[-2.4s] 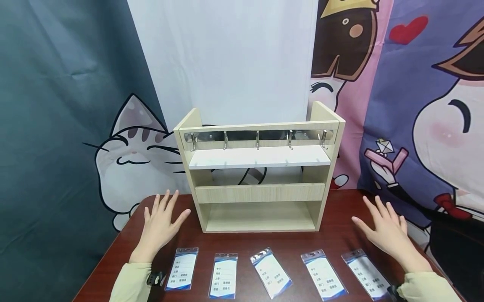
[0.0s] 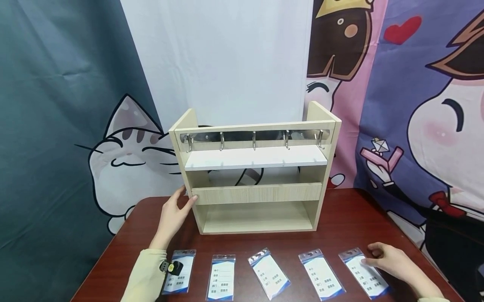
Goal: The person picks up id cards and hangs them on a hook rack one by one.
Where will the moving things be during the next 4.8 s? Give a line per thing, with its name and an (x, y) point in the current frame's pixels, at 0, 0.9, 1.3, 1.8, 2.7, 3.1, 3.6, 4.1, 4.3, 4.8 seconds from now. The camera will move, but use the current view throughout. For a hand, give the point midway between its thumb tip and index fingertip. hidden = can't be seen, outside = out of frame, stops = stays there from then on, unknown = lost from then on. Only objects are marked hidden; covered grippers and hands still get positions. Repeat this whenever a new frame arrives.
blue and white ID card: (365, 273) (364, 274) (364, 273) (364, 273) (365, 265) (365, 254) (365, 232) (368, 216) (367, 211) (367, 193)
right hand: (366, 257) (363, 264) (362, 266) (362, 265) (369, 255) (368, 243) (369, 222) (371, 207) (370, 202) (371, 184)

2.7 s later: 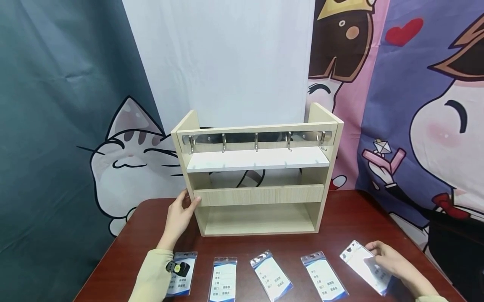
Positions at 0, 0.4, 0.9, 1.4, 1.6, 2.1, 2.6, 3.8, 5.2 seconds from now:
blue and white ID card: (368, 268) (368, 256) (368, 234) (371, 218) (369, 213) (369, 195) (367, 182) (349, 162) (335, 170)
right hand: (372, 257) (371, 245) (371, 224) (374, 209) (373, 204) (374, 186) (376, 172) (356, 150) (340, 157)

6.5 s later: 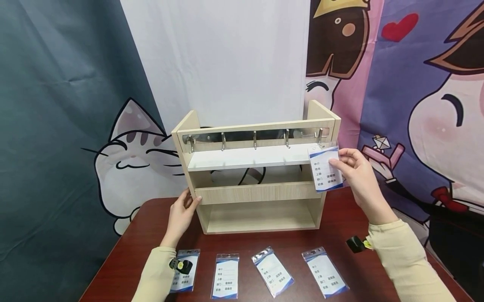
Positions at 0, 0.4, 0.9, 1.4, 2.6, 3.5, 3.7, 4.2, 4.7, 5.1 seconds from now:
right hand: (334, 157) (332, 159) (331, 159) (333, 165) (341, 173) (335, 190) (334, 193) (333, 201) (332, 208) (331, 215)

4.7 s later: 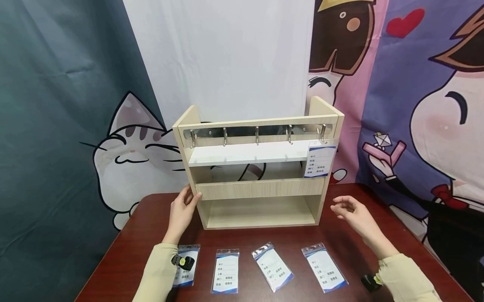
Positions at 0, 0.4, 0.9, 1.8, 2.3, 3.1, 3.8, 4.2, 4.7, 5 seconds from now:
right hand: (333, 205) (331, 211) (329, 218) (329, 230) (328, 237) (326, 245) (325, 251) stops

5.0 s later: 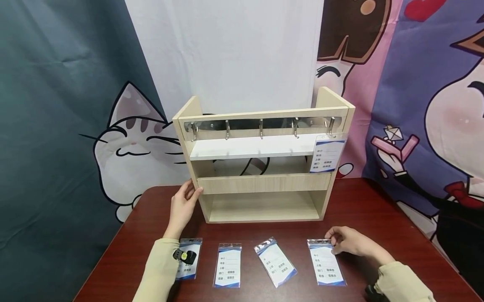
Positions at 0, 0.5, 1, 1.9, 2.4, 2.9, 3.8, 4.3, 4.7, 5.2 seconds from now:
blue and white ID card: (326, 262) (326, 259) (324, 256) (320, 244) (319, 241) (316, 233) (314, 221) (312, 210) (310, 200) (306, 189)
right hand: (331, 250) (333, 247) (329, 242) (329, 230) (327, 226) (325, 218) (323, 206) (321, 194) (319, 185) (317, 172)

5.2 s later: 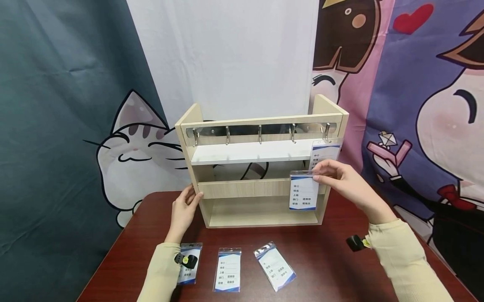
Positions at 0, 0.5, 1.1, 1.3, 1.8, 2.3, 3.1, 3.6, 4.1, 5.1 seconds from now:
blue and white ID card: (304, 191) (303, 182) (299, 174) (298, 172) (296, 165) stops
right hand: (314, 175) (313, 166) (310, 157) (308, 155) (307, 148) (306, 145) (303, 142) stops

